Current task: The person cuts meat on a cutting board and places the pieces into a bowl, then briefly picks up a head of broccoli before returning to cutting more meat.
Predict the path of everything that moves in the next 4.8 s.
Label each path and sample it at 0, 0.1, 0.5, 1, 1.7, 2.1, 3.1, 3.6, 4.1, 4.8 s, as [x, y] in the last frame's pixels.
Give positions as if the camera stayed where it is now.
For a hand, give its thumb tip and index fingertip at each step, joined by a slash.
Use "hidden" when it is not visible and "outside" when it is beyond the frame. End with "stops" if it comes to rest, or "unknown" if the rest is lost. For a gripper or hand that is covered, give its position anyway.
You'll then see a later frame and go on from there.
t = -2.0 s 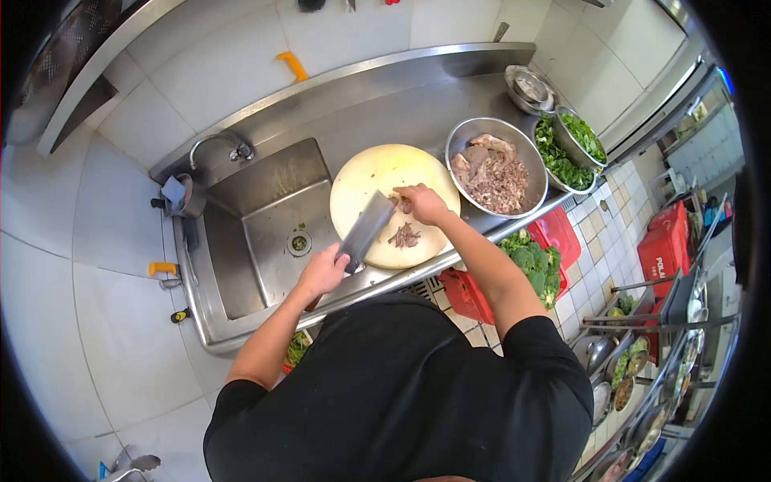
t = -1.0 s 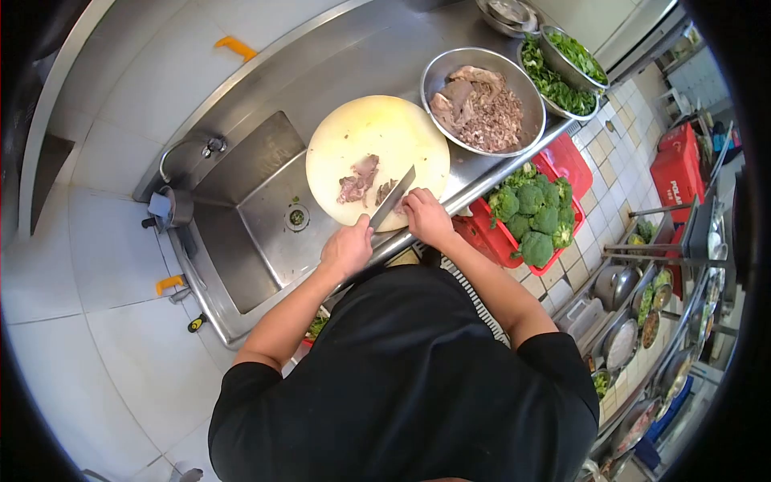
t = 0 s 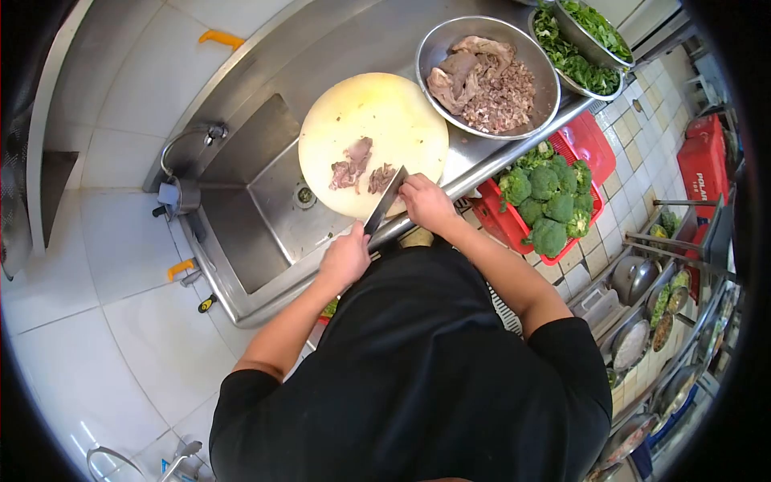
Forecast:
steel cleaver with wooden handle: [384, 202] [389, 195] [385, 194] [334, 178] [324, 182] [351, 190] [371, 182] [377, 178] [381, 179] [394, 191]
bunch of cooked meat strips: [383, 180] [383, 179] [380, 179] [383, 179] [385, 187] [384, 192] [389, 189] [390, 190] [394, 191] [385, 181]
left hand: [366, 237]/[358, 233] [373, 228]/[365, 224] [365, 224]/[358, 219] [328, 208]/[327, 205] [316, 210]/[313, 206] [341, 224]/[335, 221] [363, 220]/[354, 216] [369, 217]/[361, 214] [374, 219]/[365, 216] [387, 230]/[377, 227]
right hand: [407, 195]/[406, 193] [407, 195]/[407, 194] [409, 196]/[406, 190] [385, 174]/[383, 160] [387, 199]/[364, 186] [373, 200]/[380, 178] [392, 194]/[389, 185] [395, 192]/[394, 186] [402, 186]/[401, 183] [409, 191]/[407, 186]

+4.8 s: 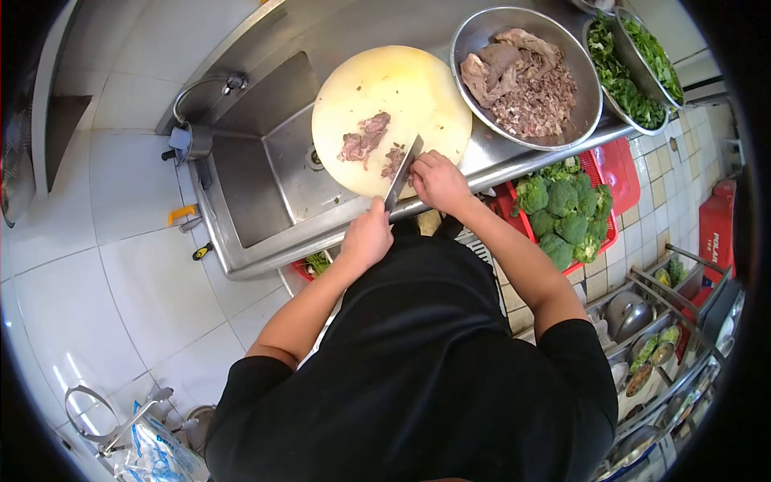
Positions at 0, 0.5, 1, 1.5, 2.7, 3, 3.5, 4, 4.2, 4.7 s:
steel cleaver with wooden handle: [402, 176] [409, 165] [350, 179] [405, 155] [302, 150] [348, 174] [380, 165] [383, 162] [388, 171] [389, 169]
bunch of cooked meat strips: [396, 163] [397, 162] [397, 165] [417, 145] hidden hidden hidden hidden hidden hidden
small piece of cooked meat: hidden hidden hidden hidden hidden [369, 117] [379, 174] [387, 175] [394, 177] [397, 178]
left hand: [386, 215]/[377, 210] [392, 207]/[383, 201] [340, 203]/[343, 198] [410, 189]/[411, 183] [302, 174]/[308, 178] [336, 200]/[341, 199] [352, 200]/[348, 197] [360, 197]/[352, 193] [368, 206]/[359, 202] [367, 202]/[360, 196]
right hand: [417, 179]/[417, 173] [423, 182]/[422, 176] [391, 179]/[417, 133] [400, 141]/[426, 116] [380, 130]/[385, 115] [386, 121]/[394, 119] [395, 176]/[394, 168] [402, 176]/[400, 169] [403, 177]/[404, 171] [409, 175]/[409, 172]

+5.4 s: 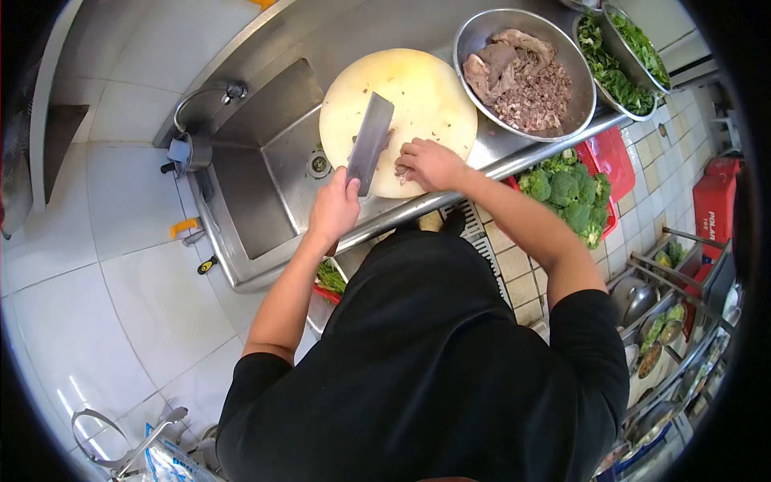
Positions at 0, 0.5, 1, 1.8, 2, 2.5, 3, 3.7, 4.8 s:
steel cleaver with wooden handle: [369, 147] [387, 181] [407, 165] [413, 186] [417, 185] [342, 147] [382, 187] [394, 161] [389, 150]
small piece of cooked meat: [404, 174] [404, 175] [412, 176] [405, 171] [405, 171] [390, 156] stops
left hand: [355, 180]/[347, 181] [371, 219]/[362, 216] [392, 202]/[384, 197] [401, 220]/[391, 217] [402, 222]/[392, 217] [336, 177]/[335, 179] [357, 209]/[358, 203] [366, 188]/[361, 183] [371, 181]/[363, 181]
right hand: [410, 178]/[401, 168] [414, 180]/[413, 168] [421, 183]/[418, 172] [435, 183]/[434, 176] [437, 183]/[437, 178] [396, 149]/[386, 141] [411, 108]/[416, 103] [423, 180]/[419, 174] [423, 177]/[417, 162]

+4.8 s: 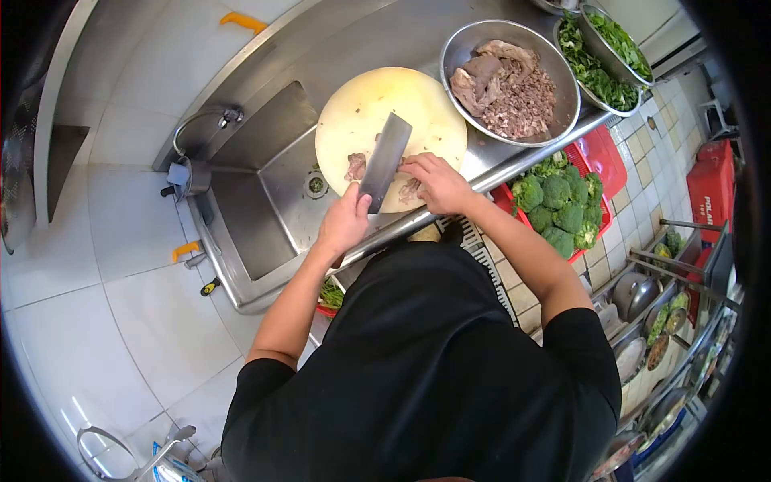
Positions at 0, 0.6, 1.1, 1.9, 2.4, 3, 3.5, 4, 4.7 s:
steel cleaver with wooden handle: [383, 166] [342, 170] [330, 172] [392, 185] [401, 183] [394, 195] [401, 206] stops
left hand: [368, 197]/[361, 197] [328, 202]/[322, 203] [318, 205]/[314, 206] [376, 220]/[371, 215] [387, 216]/[379, 210] [377, 229]/[369, 221] [387, 238]/[377, 231] [395, 232]/[386, 226] [389, 236]/[379, 231]
right hand: [417, 191]/[411, 176] [391, 188]/[388, 171] [399, 167]/[401, 165] [411, 195]/[406, 184] [412, 194]/[412, 186] [418, 194]/[418, 187] [419, 195]/[419, 187] [420, 196]/[421, 189] [428, 201]/[425, 193]

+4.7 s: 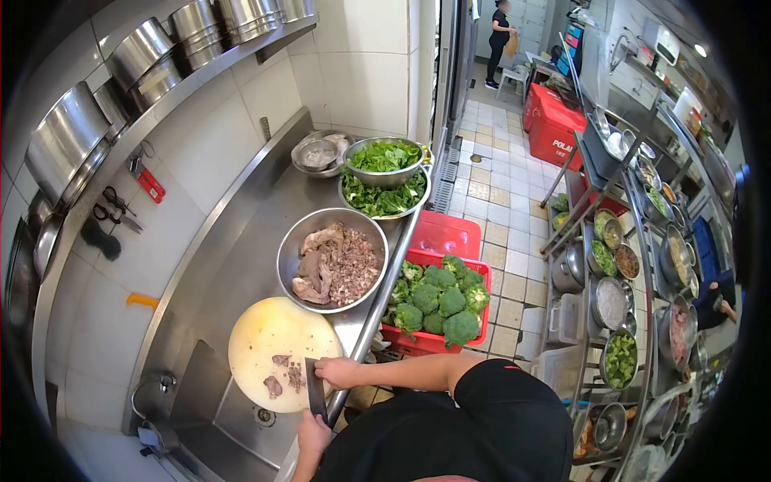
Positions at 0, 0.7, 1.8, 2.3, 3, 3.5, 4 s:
steel cleaver with wooden handle: [316, 390] [298, 377] [276, 364] [265, 373] stops
left hand: [319, 417]/[311, 417] [293, 399]/[284, 388] [275, 393]/[270, 392] [268, 400]/[263, 401] stops
right hand: [329, 380]/[324, 376] [329, 374]/[323, 367] [686, 362]/[688, 352] [683, 359]/[684, 356] [677, 362]/[679, 357] [654, 311]/[649, 313] [384, 383]/[380, 369]

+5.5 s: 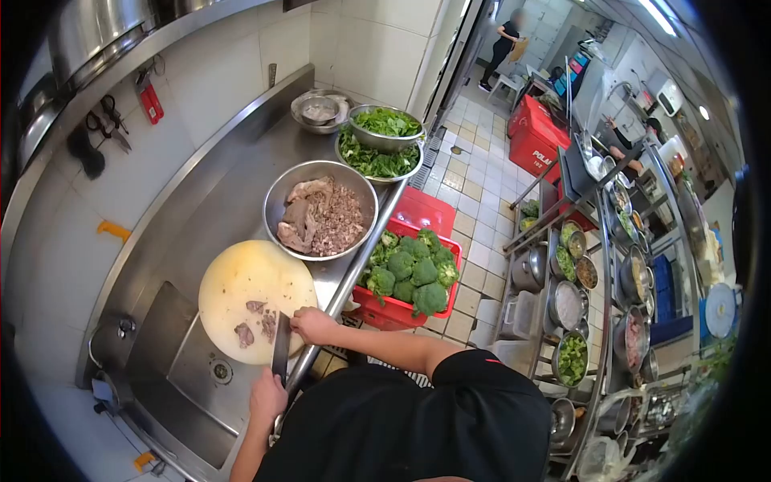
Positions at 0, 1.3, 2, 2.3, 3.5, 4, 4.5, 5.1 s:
steel cleaver with wooden handle: [281, 348] [283, 341] [289, 341] [291, 340] [279, 334] [279, 321] [286, 323] [288, 324]
left hand: [279, 377]/[270, 374] [281, 367]/[272, 361] [293, 369]/[281, 367] [295, 369]/[282, 367] [278, 362]/[271, 355] [283, 353]/[273, 341] [289, 357]/[271, 342] [288, 360]/[275, 346]
right hand: [296, 331]/[298, 329] [554, 332]/[556, 328] [626, 340]/[630, 346] [631, 339]/[634, 345] [559, 352]/[559, 354] [501, 395]/[497, 399] [496, 361]/[495, 367] [482, 384]/[480, 390]

